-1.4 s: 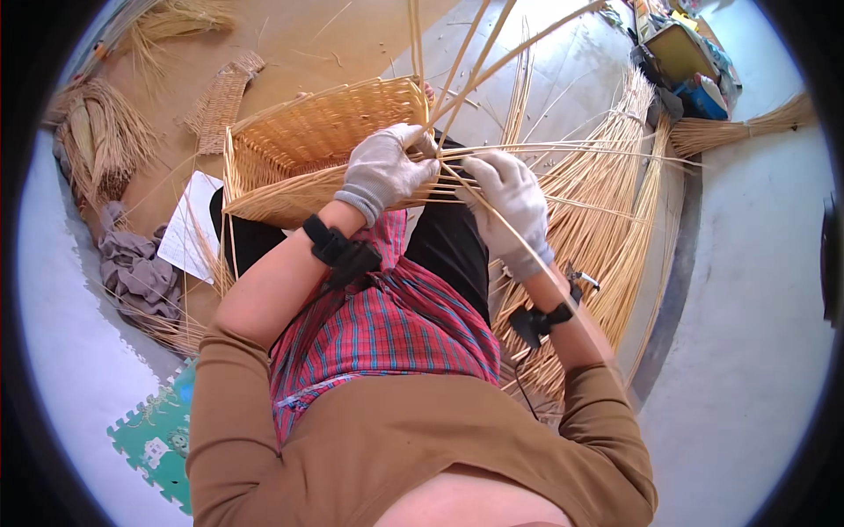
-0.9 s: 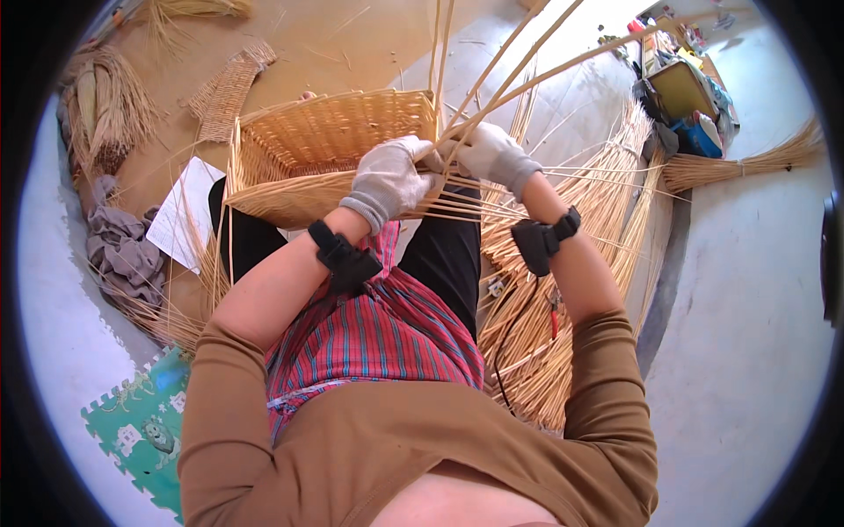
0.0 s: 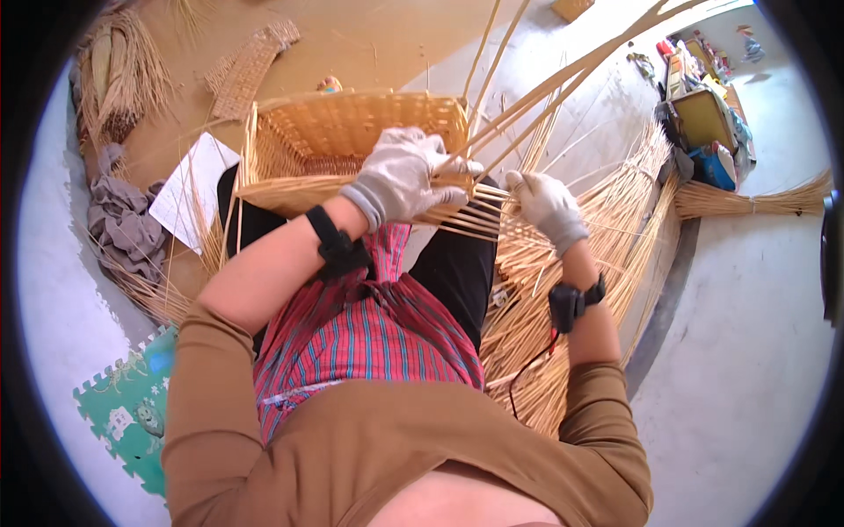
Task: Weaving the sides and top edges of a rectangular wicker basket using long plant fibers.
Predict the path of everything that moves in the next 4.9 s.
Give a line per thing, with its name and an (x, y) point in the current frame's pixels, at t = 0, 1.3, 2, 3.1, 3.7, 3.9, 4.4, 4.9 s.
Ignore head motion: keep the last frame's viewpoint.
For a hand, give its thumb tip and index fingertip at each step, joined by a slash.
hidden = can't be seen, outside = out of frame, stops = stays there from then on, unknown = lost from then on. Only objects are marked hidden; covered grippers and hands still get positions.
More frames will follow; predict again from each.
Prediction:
rectangular wicker basket: (353, 153) (368, 148) (370, 161) (370, 152) (374, 147) (373, 147) (372, 149) (374, 154)
left hand: (458, 195)/(469, 169) (432, 210)/(464, 186) (423, 206)/(448, 192) (413, 205)/(443, 186) (427, 202)/(449, 192) (424, 200)/(446, 188) (427, 202)/(445, 191) (452, 207)/(453, 185)
right hand: (510, 176)/(514, 190) (528, 186)/(544, 195) (443, 153)/(415, 120) (448, 115)/(425, 79) (485, 104)/(480, 111) (480, 118)/(490, 114) (496, 189)/(507, 206) (505, 216)/(484, 229)

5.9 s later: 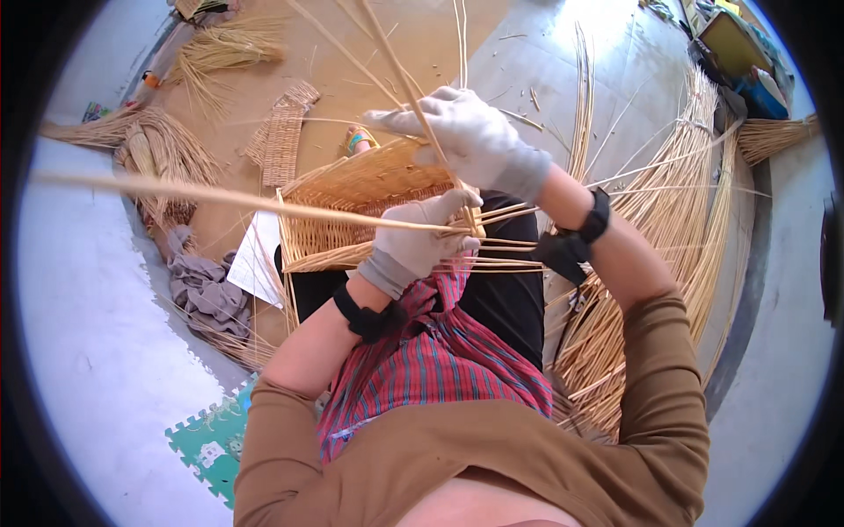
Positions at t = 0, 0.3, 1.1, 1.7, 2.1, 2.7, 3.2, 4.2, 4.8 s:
left hand: (482, 241)/(478, 201) (479, 243)/(475, 199) (459, 249)/(457, 233) (468, 237)/(467, 221) (463, 235)/(458, 230) (465, 179)/(462, 188) (477, 187)/(469, 179) (468, 193)/(466, 166) (472, 192)/(469, 165)
right hand: (431, 140)/(399, 117) (433, 94)/(412, 65) (466, 197)/(454, 162) (449, 163)/(461, 164) (460, 227)/(489, 213) (456, 211)/(475, 211) (470, 120)/(466, 98) (499, 186)/(504, 174) (454, 116)/(445, 95)

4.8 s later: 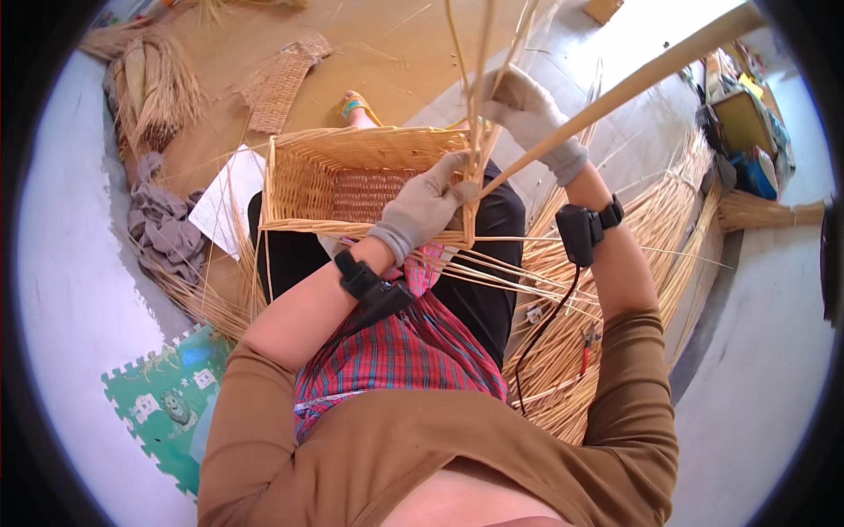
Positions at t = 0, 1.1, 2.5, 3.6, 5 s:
rectangular wicker basket: (368, 186) (374, 176) (380, 193) (371, 177) (403, 126)
left hand: (472, 187)/(474, 160) (474, 169)/(479, 140) (452, 154)/(474, 135) (437, 180)/(466, 145) (248, 259)/(248, 241)
right hand: (482, 109)/(479, 87) (474, 197)/(487, 200) (407, 178)/(407, 181) (450, 103)/(441, 112) (477, 109)/(469, 119)

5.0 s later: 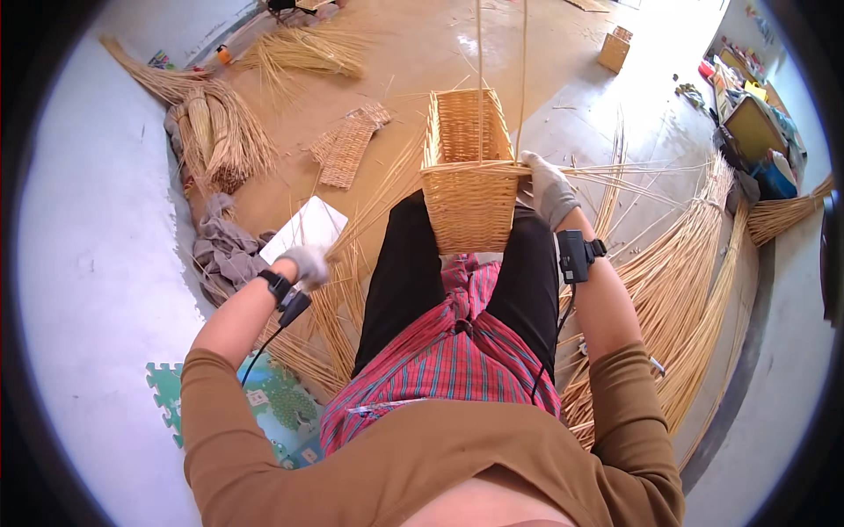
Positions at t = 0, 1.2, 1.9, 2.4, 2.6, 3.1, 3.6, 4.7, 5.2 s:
left hand: (328, 282)/(328, 268) (460, 195)/(463, 190) (452, 209)/(478, 193) (480, 215)/(494, 201) (475, 225)/(499, 202) (480, 226)/(500, 205) (500, 216)/(501, 204) stops
right hand: (524, 151)/(519, 161) (501, 179)/(499, 182) (501, 188)/(496, 186) (508, 192)/(501, 189) (525, 214)/(510, 220) (548, 225)/(529, 237) (562, 217)/(543, 229) (506, 192)/(516, 191) (563, 233)/(554, 243)

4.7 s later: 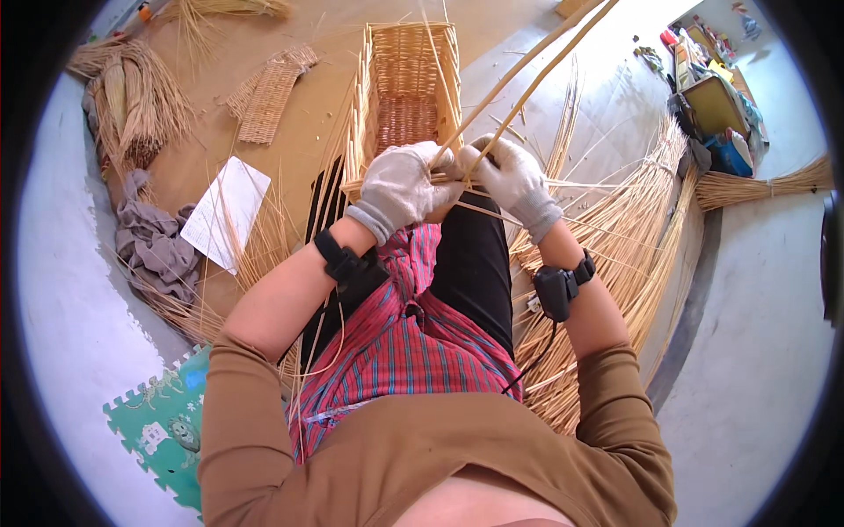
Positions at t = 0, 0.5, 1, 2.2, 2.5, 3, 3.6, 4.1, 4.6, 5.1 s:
rectangular wicker basket: (406, 121) (403, 125) (407, 124) (405, 127) (405, 125) (416, 145) (418, 147) (422, 147) (407, 133) (417, 144)
left hand: (458, 188)/(451, 173) (450, 188)/(448, 173) (454, 192)/(449, 175) (457, 188)/(450, 173) (461, 193)/(455, 179) (389, 223)/(356, 169) (453, 159)/(472, 154) (491, 182)/(491, 172) (461, 198)/(472, 184) (292, 204)/(301, 199)
right hand: (461, 161)/(471, 157) (526, 209)/(514, 217) (497, 189)/(496, 191) (454, 155)/(467, 159) (456, 159)/(472, 156) (467, 222)/(478, 210) (464, 229)/(469, 219) (473, 221)/(478, 214) (468, 197)/(464, 202) (477, 210)/(476, 213)

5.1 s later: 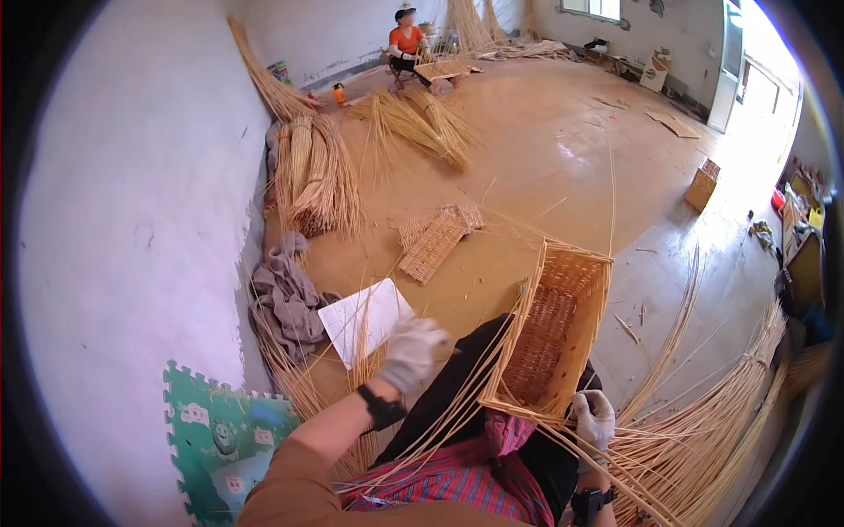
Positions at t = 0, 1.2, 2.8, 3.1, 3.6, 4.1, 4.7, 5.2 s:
left hand: (438, 343)/(446, 342) (575, 386)/(576, 388) (568, 396)/(562, 394) (568, 400)/(561, 399) (568, 402)/(563, 402) (569, 399)/(565, 394) (571, 399)/(570, 392) (561, 401)/(563, 395)
right hand: (578, 396)/(576, 399) (571, 399)/(573, 401) (552, 419)/(570, 410) (551, 419)/(571, 408) (550, 420)/(575, 403) (553, 417)/(576, 400) (560, 410)/(584, 390) (553, 414)/(587, 386)

